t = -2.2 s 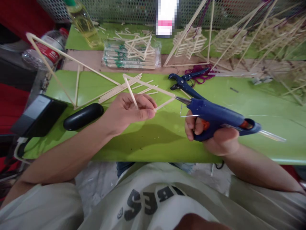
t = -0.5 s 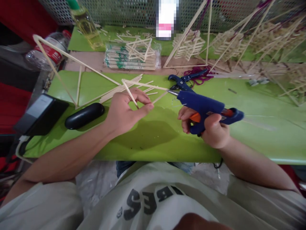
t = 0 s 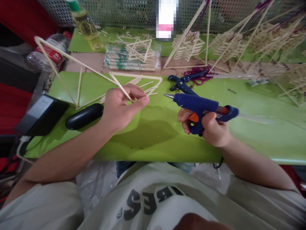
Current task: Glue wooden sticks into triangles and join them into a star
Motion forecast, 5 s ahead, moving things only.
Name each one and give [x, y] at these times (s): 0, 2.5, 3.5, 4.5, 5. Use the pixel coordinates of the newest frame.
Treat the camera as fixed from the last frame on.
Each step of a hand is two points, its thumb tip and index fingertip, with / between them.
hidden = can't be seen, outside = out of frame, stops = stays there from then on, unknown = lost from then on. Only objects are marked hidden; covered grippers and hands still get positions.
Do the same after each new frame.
blue hot glue gun: [201, 107] [251, 128] [246, 120] stops
small wooden stick triangle: [137, 86] [155, 105] [147, 106] [141, 96] [137, 92]
left hand: [150, 100]/[146, 101] [163, 121]/[157, 118] [160, 116]/[156, 112] [153, 105]/[149, 105] [150, 101]/[148, 101]
right hand: [212, 115]/[183, 120] [254, 119]/[274, 133] [164, 112]/[166, 105] [156, 133]/[158, 137] unknown

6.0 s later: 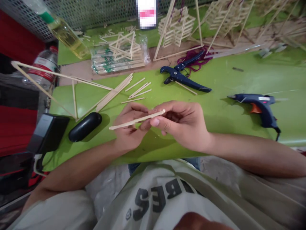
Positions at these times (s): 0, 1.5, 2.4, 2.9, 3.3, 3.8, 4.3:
small wooden stick triangle: [139, 120] [158, 105] [154, 117] [155, 118] [154, 119] [153, 118] [152, 116]
left hand: [155, 124]/[153, 117] [113, 121]/[120, 92] [149, 120]/[154, 122] [149, 122]/[152, 123] [149, 121]/[152, 122] [150, 121]/[153, 121] [150, 120]/[154, 118]
right hand: [150, 129]/[150, 117] [166, 106]/[167, 102] [154, 128]/[153, 120] stops

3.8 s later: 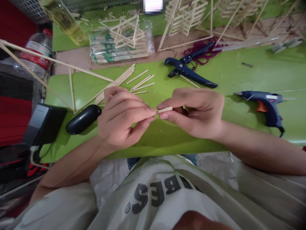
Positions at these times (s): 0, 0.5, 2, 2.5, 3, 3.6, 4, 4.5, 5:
small wooden stick triangle: [158, 112] [156, 109] [163, 103] [169, 93] [169, 93] [170, 94] stops
right hand: [161, 120]/[158, 113] [160, 121]/[159, 114] [165, 102]/[169, 97] [177, 81]/[180, 79] [176, 82]/[182, 83] [173, 86]/[176, 85] [177, 83]/[178, 83] [178, 82]/[179, 83] [178, 82]/[180, 81]

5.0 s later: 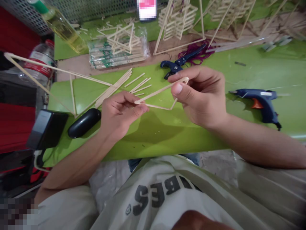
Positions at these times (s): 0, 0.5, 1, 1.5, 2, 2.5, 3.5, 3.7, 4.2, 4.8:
small wooden stick triangle: [164, 96] [164, 97] [160, 92] [157, 89] [152, 82] [148, 77] [156, 85] [156, 85] [156, 86] [155, 92]
left hand: [148, 107]/[140, 105] [148, 107]/[140, 105] [142, 102]/[133, 100] [139, 100]/[133, 98] [136, 95]/[128, 96] [136, 92]/[128, 97] [140, 98]/[134, 97] [140, 98]/[135, 97] [142, 100]/[137, 98] [146, 111]/[134, 87]
right hand: [169, 84]/[171, 82] [168, 84]/[170, 85] [210, 56]/[182, 67] [176, 59]/[177, 79] [169, 73]/[166, 81] [162, 89]/[165, 98] [164, 93]/[167, 94] [162, 96]/[167, 96] [163, 92]/[167, 94] [164, 98]/[165, 96]

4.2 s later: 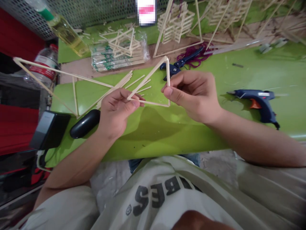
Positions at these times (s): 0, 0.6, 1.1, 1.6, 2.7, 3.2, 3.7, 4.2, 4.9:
small wooden stick triangle: [155, 88] [154, 93] [155, 93] [153, 92] [153, 93] [151, 92] [148, 89] stops
left hand: [142, 101]/[137, 99] [146, 111]/[134, 88] [146, 111]/[137, 88] [142, 108]/[134, 88] [146, 113]/[136, 88] [148, 113]/[134, 87] [148, 111]/[133, 86] stops
right hand: [162, 93]/[166, 95] [162, 98]/[164, 97] [162, 99]/[163, 97] [162, 98]/[163, 101] [162, 97]/[157, 96] [160, 112]/[162, 72] [155, 109]/[154, 78] [157, 106]/[155, 82] [158, 107]/[154, 83]

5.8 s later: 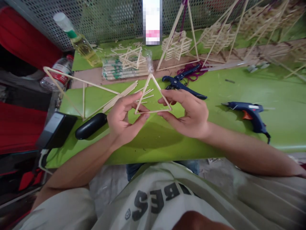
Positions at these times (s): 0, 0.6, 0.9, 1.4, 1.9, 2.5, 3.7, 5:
small wooden stick triangle: [153, 100] [152, 100] [152, 98] [151, 98] [161, 105] [151, 106] [151, 108] [183, 57]
left hand: [150, 116]/[140, 92] [150, 117]/[139, 93] [149, 117]/[138, 93] [151, 115]/[142, 94] [141, 113]/[136, 87] [141, 113]/[137, 98] [142, 115]/[139, 105] [132, 71]/[130, 67]
right hand: [160, 114]/[160, 94] [160, 115]/[160, 93] [159, 114]/[160, 94] [155, 118]/[159, 107] [160, 108]/[162, 102] [159, 108]/[159, 106] [157, 109]/[159, 107] [198, 63]/[187, 70]

